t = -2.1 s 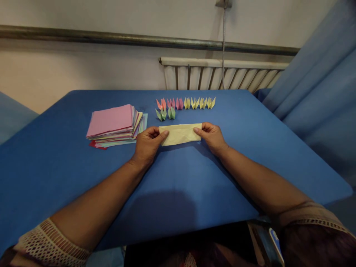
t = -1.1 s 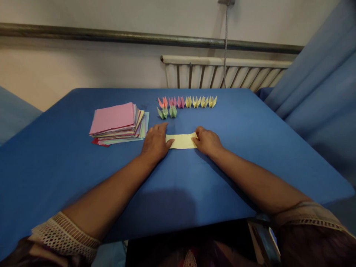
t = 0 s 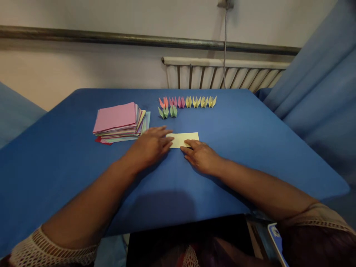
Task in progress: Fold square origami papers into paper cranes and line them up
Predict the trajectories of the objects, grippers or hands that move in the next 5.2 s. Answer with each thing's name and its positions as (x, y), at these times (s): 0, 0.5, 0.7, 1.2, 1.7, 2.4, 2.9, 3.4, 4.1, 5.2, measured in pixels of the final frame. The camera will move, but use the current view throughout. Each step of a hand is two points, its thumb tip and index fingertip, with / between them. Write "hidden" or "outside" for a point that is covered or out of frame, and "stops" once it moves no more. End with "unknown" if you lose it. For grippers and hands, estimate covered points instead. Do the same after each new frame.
pale yellow origami paper: (183, 140) (182, 139) (183, 139) (182, 140) (182, 139) (182, 140) (177, 124) (177, 126) (179, 129) (179, 132)
left hand: (170, 149)/(173, 146) (176, 158)/(178, 152) (178, 156)/(179, 151) (168, 161)/(166, 156) (178, 143)/(173, 128) (174, 139)/(168, 121) (168, 127)/(166, 124) (170, 128)/(167, 128) (173, 130)/(170, 130) (181, 138)/(178, 132)
right hand: (186, 156)/(180, 148) (204, 149)/(204, 152) (194, 147)/(192, 137) (188, 160)/(188, 146) (192, 140)/(196, 127) (190, 145)/(193, 123) (188, 124)/(193, 127) (188, 127)/(190, 130) (185, 132)/(184, 128) (181, 135)/(183, 133)

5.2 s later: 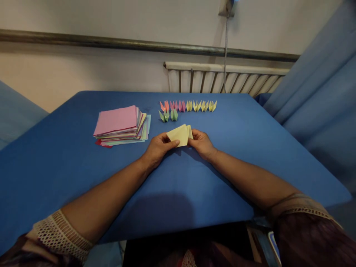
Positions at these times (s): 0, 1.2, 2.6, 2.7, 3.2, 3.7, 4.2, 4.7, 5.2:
pale yellow origami paper: (180, 136) (183, 138) (177, 147) (178, 147) (179, 150) (178, 146) (177, 146) (179, 146) (180, 146)
left hand: (181, 143)/(179, 136) (180, 140)/(173, 134) (169, 142)/(166, 136) (168, 141)/(166, 134) (185, 162)/(184, 142) (182, 169)/(177, 144) (175, 175)/(177, 154) (175, 156)/(176, 150) (176, 150)/(174, 152)
right hand: (182, 139)/(184, 137) (184, 138)/(186, 137) (177, 168)/(176, 149) unknown

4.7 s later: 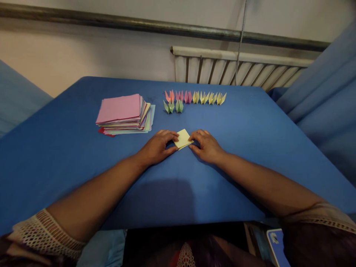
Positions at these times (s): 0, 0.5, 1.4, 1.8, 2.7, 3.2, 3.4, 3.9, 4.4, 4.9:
pale yellow origami paper: (182, 139) (183, 139) (182, 139) (181, 138) (182, 132) (188, 140) (189, 146) (191, 140) stops
left hand: (177, 149)/(179, 142) (178, 143)/(176, 144) (176, 143)/(180, 141) (178, 140)/(173, 140) (181, 135)/(177, 117) (188, 137)/(185, 117) (191, 141)/(192, 122) (188, 138)/(194, 125) (182, 148)/(186, 141) (185, 148)/(186, 144)
right hand: (191, 146)/(189, 141) (189, 142)/(190, 143) (189, 149)/(184, 144) (192, 147)/(188, 146) (194, 137)/(195, 131) (188, 143)/(192, 133) (191, 140)/(195, 130) (196, 138)/(194, 132) (196, 147)/(192, 143) (194, 148)/(194, 147)

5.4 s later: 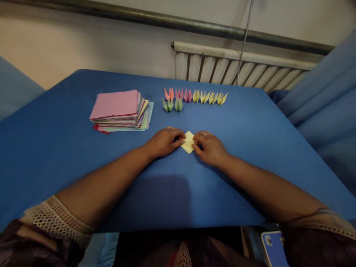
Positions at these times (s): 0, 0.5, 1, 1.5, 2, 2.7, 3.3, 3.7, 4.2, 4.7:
left hand: (184, 142)/(185, 141) (183, 142)/(185, 142) (178, 138)/(178, 139) (184, 158)/(189, 143) (175, 139)/(177, 136) (187, 153)/(190, 146) (185, 155)/(188, 147) (184, 155)/(187, 155) stops
right hand: (194, 145)/(194, 147) (195, 144)/(192, 141) (193, 145)/(191, 147) (196, 149)/(191, 149) (196, 148)/(191, 149) (194, 145)/(191, 145) (196, 147)/(190, 146) (196, 158)/(190, 150) (192, 158)/(190, 152) (194, 152)/(193, 153)

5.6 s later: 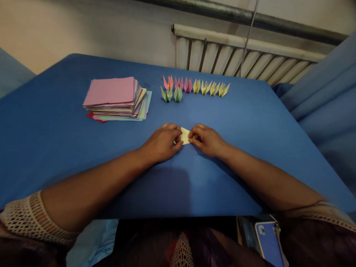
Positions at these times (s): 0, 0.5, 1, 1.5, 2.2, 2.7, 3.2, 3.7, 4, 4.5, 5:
pale yellow origami paper: (185, 136) (187, 137) (185, 136) (186, 135) (181, 134) (184, 135) (184, 133) (187, 131) (190, 128) (187, 134) (186, 128)
left hand: (181, 142)/(179, 145) (181, 144)/(188, 142) (181, 151)/(185, 148) (180, 141)/(182, 141) (182, 137)/(176, 130) (181, 139)/(182, 122) (184, 136)/(180, 115) (185, 132)/(181, 117) (186, 132)/(183, 120) (184, 124)/(181, 124) (185, 129)/(181, 125)
right hand: (191, 140)/(190, 140) (195, 140)/(194, 141) (193, 141)/(192, 144) (190, 141)/(188, 136) (186, 142)/(183, 141) (186, 142)/(183, 121) (185, 139)/(185, 130) (183, 132)/(185, 135) (187, 127)/(189, 130) (184, 135)/(186, 137) (187, 130)/(185, 132)

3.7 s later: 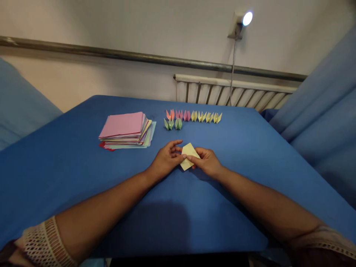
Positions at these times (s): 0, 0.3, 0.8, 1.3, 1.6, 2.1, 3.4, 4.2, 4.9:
pale yellow origami paper: (189, 156) (192, 153) (190, 159) (188, 153) (184, 149) (187, 152) (188, 157) (186, 154) (185, 150)
left hand: (188, 157)/(184, 143) (189, 157)/(186, 146) (187, 151)/(184, 150) (187, 155)/(183, 151) (183, 150)/(178, 148) (186, 154)/(181, 151) (188, 153)/(184, 156) (187, 162)/(188, 153) (183, 152)/(183, 144)
right hand: (186, 157)/(188, 160) (189, 153)/(191, 155) (186, 161)/(189, 162) (189, 155)/(188, 157) (194, 152)/(189, 149) (191, 155)/(191, 154) (191, 152)/(191, 161) (191, 151)/(193, 156) (191, 153)/(190, 157)

